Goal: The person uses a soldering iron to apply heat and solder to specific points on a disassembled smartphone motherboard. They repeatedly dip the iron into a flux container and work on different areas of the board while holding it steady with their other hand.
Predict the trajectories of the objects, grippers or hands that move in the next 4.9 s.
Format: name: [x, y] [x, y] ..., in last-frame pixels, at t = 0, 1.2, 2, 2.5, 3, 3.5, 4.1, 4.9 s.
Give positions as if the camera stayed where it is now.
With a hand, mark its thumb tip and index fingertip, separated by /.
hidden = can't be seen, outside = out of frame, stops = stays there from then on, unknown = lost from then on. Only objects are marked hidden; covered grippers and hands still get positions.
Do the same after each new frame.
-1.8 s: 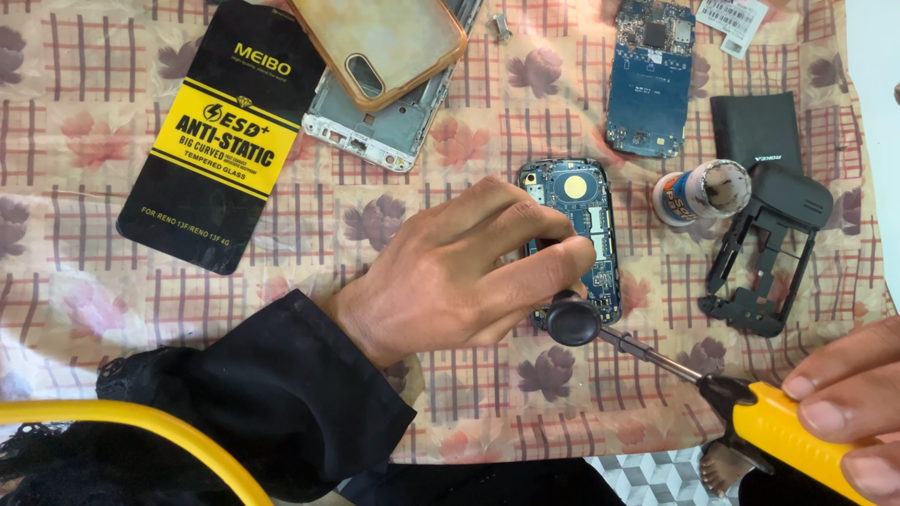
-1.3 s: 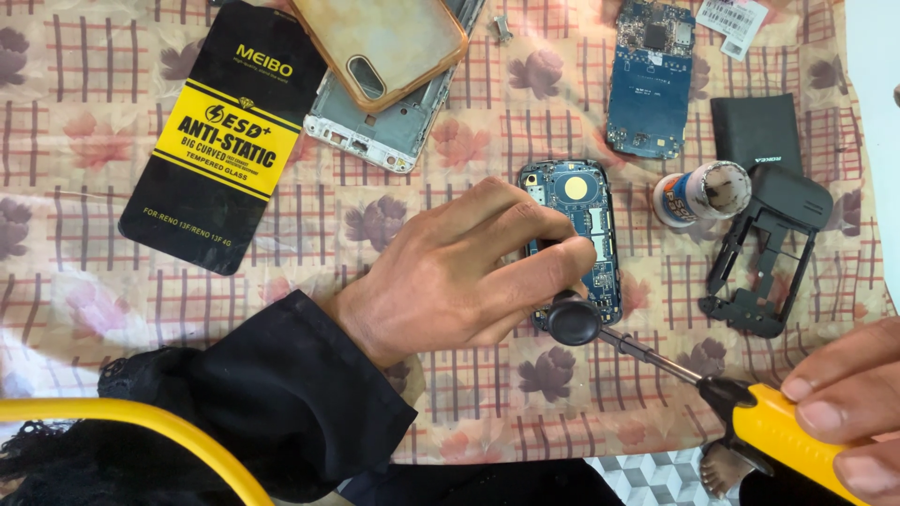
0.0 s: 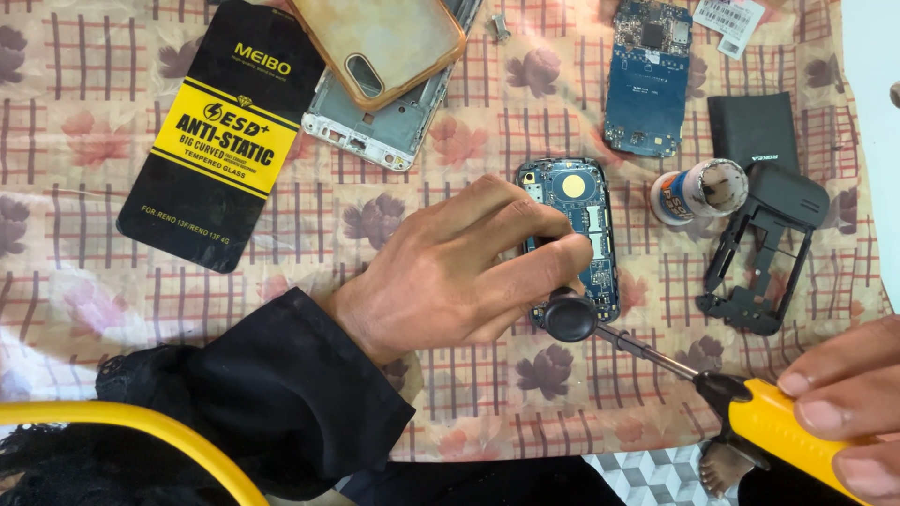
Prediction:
right hand: [804, 453]/[849, 447] [815, 455]/[850, 452] [806, 454]/[847, 448] [804, 455]/[838, 451] [824, 457]/[848, 448] [790, 438]/[854, 435] [803, 450]/[851, 443] [833, 464]/[855, 453]

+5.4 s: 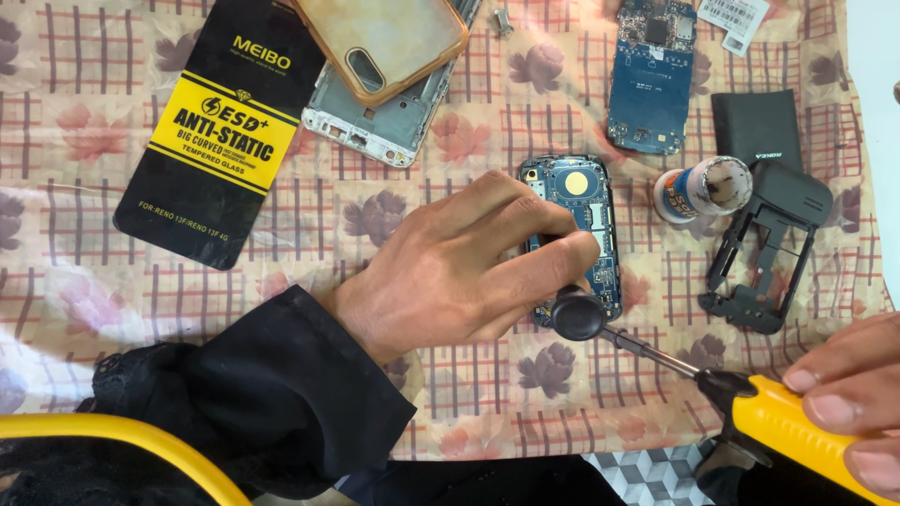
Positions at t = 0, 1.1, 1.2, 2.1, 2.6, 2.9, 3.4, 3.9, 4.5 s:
right hand: [810, 453]/[861, 444] [820, 467]/[849, 459] [809, 461]/[843, 455] [802, 452]/[845, 446] [826, 459]/[852, 452] [816, 456]/[847, 451] [801, 458]/[838, 450] [820, 472]/[843, 458] [835, 470]/[860, 463]

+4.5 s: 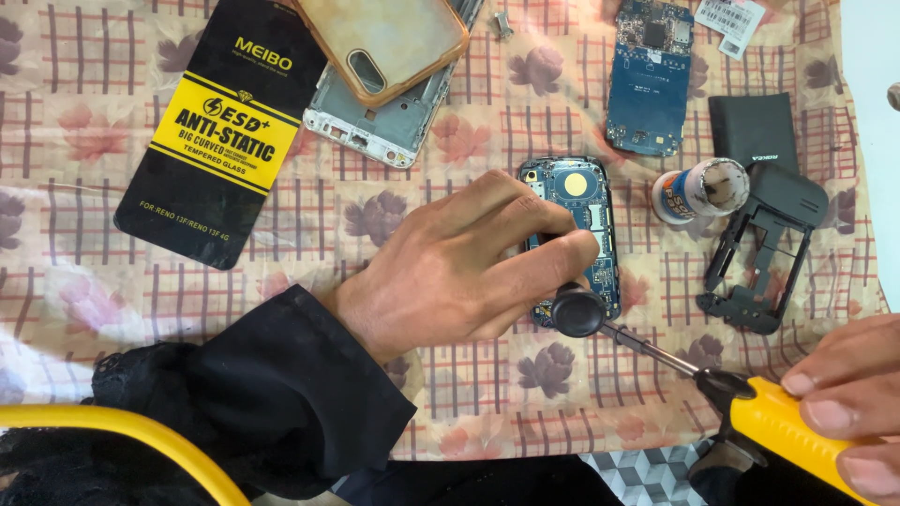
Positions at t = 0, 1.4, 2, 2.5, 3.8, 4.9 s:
yellow soldering iron: [759, 413] [727, 398] [726, 392] [711, 377] [717, 375] [729, 383]
screwdriver with round black cap: [575, 309] [566, 305] [551, 293] [537, 287] [552, 288] [563, 292]
left hand: [561, 275]/[587, 245] [547, 271]/[578, 245] [531, 268]/[565, 241] [516, 266]/[554, 239] [527, 268]/[564, 235] [536, 267]/[573, 240]
right hand: [831, 470]/[856, 463] [773, 440]/[799, 432] [846, 480]/[878, 461] outside/[878, 440] outside/[890, 436] [756, 435]/[850, 427]

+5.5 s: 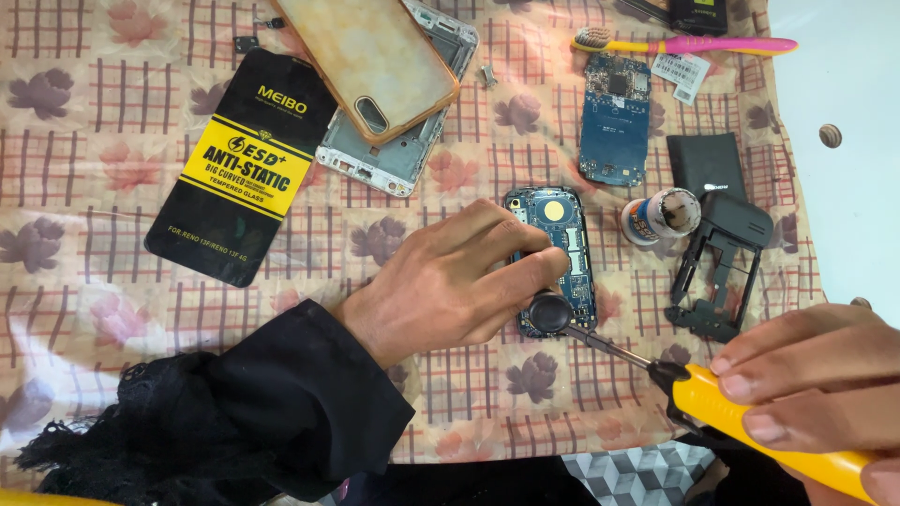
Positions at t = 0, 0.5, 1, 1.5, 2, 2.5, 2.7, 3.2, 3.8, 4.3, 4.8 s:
yellow soldering iron: [700, 396] [702, 397] [702, 398] [703, 403] [710, 405] [708, 404] [708, 404] [717, 404] stops
left hand: [525, 287]/[557, 260] [526, 285]/[557, 261] [527, 288]/[560, 262] [528, 288]/[561, 262] [529, 286]/[561, 261] [534, 291]/[561, 262] [534, 291]/[561, 261] stops
right hand: [772, 452]/[785, 421] [784, 468]/[797, 429] [787, 478]/[786, 428] [780, 474]/[775, 426] [750, 448]/[778, 427] [754, 457]/[776, 430] [748, 450]/[778, 427] [752, 441]/[785, 425] stops

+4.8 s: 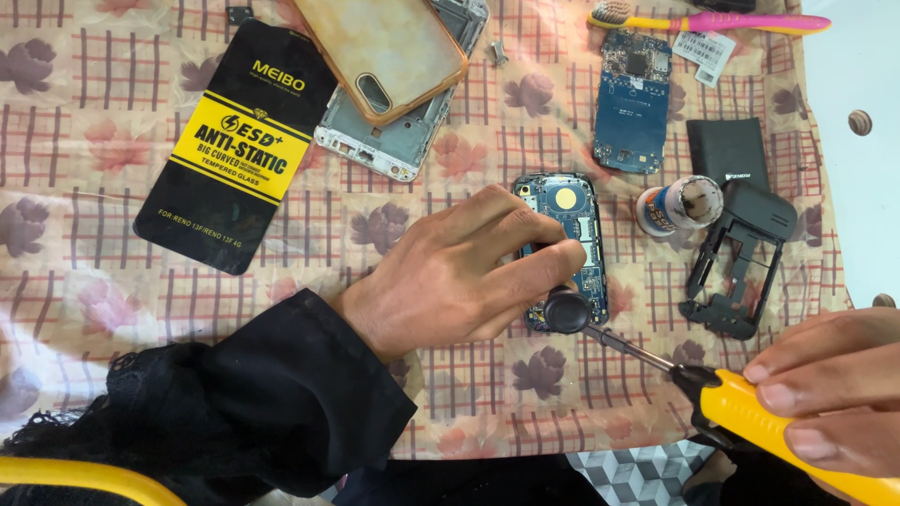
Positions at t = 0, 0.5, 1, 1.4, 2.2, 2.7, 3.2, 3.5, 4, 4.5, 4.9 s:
yellow soldering iron: [728, 402] [727, 400] [727, 401] [731, 408] [733, 406] [733, 412] [737, 409] [734, 409] [735, 405] [749, 401] [746, 401]
right hand: [765, 435]/[804, 426] [769, 436]/[800, 421] [760, 435]/[800, 423] [782, 447]/[808, 436] [767, 444]/[808, 433] [789, 456]/[810, 441] [767, 444]/[810, 434] [784, 450]/[809, 437] [781, 446]/[812, 432] [754, 436]/[819, 429] [749, 433]/[817, 424]

